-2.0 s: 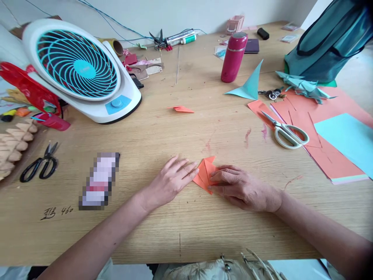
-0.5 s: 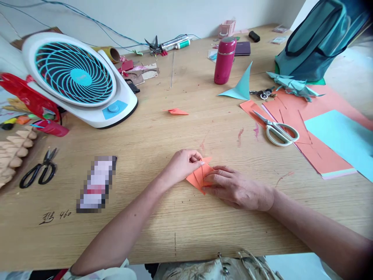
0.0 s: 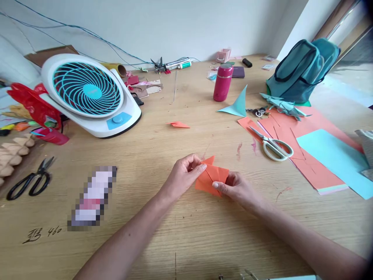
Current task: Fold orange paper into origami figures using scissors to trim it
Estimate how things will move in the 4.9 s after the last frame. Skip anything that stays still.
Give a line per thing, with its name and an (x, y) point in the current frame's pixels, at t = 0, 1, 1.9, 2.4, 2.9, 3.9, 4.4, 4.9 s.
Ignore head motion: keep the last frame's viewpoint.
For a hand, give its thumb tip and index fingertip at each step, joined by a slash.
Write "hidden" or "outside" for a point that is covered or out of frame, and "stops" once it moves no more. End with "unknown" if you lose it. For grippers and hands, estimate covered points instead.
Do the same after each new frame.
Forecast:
orange origami paper: (211, 177) (211, 179) (209, 181) (210, 178) (209, 179) (198, 207) (200, 202) (202, 203)
left hand: (207, 165)/(199, 171) (210, 164)/(200, 176) (206, 163)/(194, 176) (209, 164)/(195, 177) (211, 168)/(197, 178) (214, 198)/(213, 193) (207, 202)/(211, 185) (195, 205)/(201, 205)
right hand: (211, 183)/(208, 185) (208, 194)/(208, 203) (208, 201)/(211, 214) (209, 200)/(217, 215) (210, 204)/(219, 215) (218, 197)/(208, 197) (218, 199)/(210, 198) (210, 210)/(209, 202)

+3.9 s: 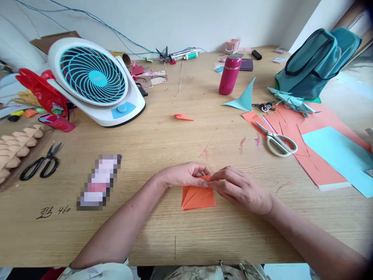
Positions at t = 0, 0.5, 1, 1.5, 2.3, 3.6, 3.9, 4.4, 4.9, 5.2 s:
orange origami paper: (199, 195) (200, 191) (203, 192) (201, 188) (198, 186) stops
left hand: (215, 187)/(214, 183) (207, 191)/(212, 176) (195, 194)/(201, 194) (194, 201)/(198, 200) (190, 197)/(188, 199) (187, 195)/(187, 200) (188, 195)/(187, 200) (186, 195)/(186, 199) (183, 195)/(186, 197) (192, 213)/(201, 196)
right hand: (218, 187)/(208, 187) (219, 189)/(211, 187) (210, 200)/(209, 192) (208, 201)/(208, 199) (205, 193)/(212, 197) (205, 191)/(212, 198) (205, 189)/(211, 196) (205, 189)/(210, 195) (208, 187)/(209, 192) (207, 186)/(208, 193)

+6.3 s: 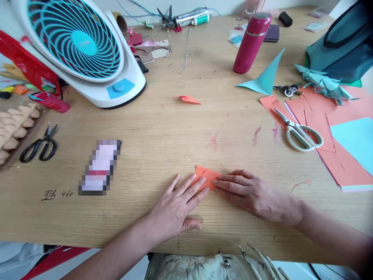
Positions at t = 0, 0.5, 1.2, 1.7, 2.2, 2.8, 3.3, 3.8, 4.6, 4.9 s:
orange origami paper: (205, 178) (205, 178) (203, 179) (206, 178) (205, 177) (205, 175) (208, 168) stops
left hand: (203, 228)/(208, 191) (207, 234)/(210, 190) (213, 229)/(211, 189) (203, 220)/(207, 193) (200, 224)/(211, 192) (220, 237)/(217, 191) (230, 233)/(222, 185) (232, 230)/(222, 185) (234, 232)/(222, 185) (235, 230)/(225, 185)
right hand: (232, 202)/(216, 194) (227, 203)/(209, 192) (231, 195)/(214, 189) (234, 191)/(217, 182) (233, 187)/(218, 180) (229, 183)/(215, 173) (227, 180)/(215, 168) (228, 183)/(213, 173) (226, 185)/(211, 172) (225, 186)/(211, 172)

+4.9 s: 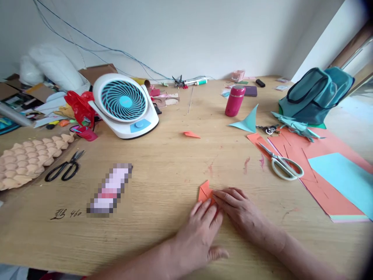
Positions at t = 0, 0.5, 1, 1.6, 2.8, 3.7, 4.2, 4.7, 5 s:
orange origami paper: (206, 193) (211, 200) (211, 199) (209, 198) (209, 199) (209, 197) stops
left hand: (232, 257)/(221, 209) (205, 206)/(212, 194) (205, 207)/(214, 197) (203, 214)/(210, 202) (206, 209)/(206, 214) (204, 204)/(214, 201) (208, 206)/(216, 202) (205, 207)/(215, 206) (201, 212)/(216, 208)
right hand: (221, 209)/(208, 195) (225, 207)/(212, 199) (234, 220)/(218, 213) (222, 213)/(213, 207) (221, 214)/(219, 218) (226, 210)/(221, 214) (231, 221)/(216, 211) (233, 222)/(220, 218) (233, 221)/(219, 217)

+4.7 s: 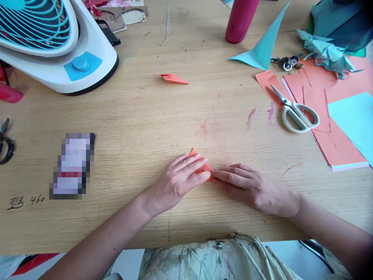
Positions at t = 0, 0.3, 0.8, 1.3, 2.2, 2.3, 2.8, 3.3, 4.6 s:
left hand: (197, 178)/(209, 175) (192, 183)/(210, 177) (203, 215)/(206, 174) (201, 214)/(210, 177) (196, 212)/(213, 180) (196, 213)/(213, 180) (196, 210)/(213, 181) (196, 212)/(208, 176) (210, 167)/(202, 156)
right hand: (229, 190)/(214, 186) (229, 189)/(213, 186) (228, 192)/(210, 184) (230, 196)/(212, 188) (234, 197)/(219, 191) (233, 197)/(220, 191) (234, 200)/(219, 192) (231, 198)/(214, 187) (232, 200)/(210, 189)

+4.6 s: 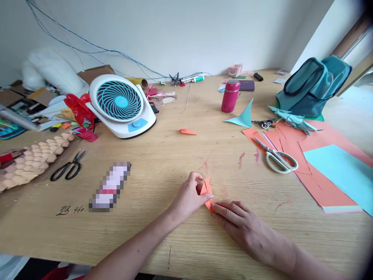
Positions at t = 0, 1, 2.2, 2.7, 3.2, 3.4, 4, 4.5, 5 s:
orange origami paper: (207, 194) (196, 187) (187, 178) (192, 182) (197, 191) (196, 191) (196, 193) (204, 183) (205, 184)
left hand: (210, 196)/(204, 185) (201, 186)/(197, 186) (188, 173)/(189, 180) (195, 182)/(189, 186) (200, 195)/(193, 196) (202, 197)/(190, 200) (202, 198)/(192, 204) (199, 186)/(189, 193) (199, 185)/(191, 192)
right hand: (228, 228)/(209, 214) (189, 190)/(192, 206) unknown

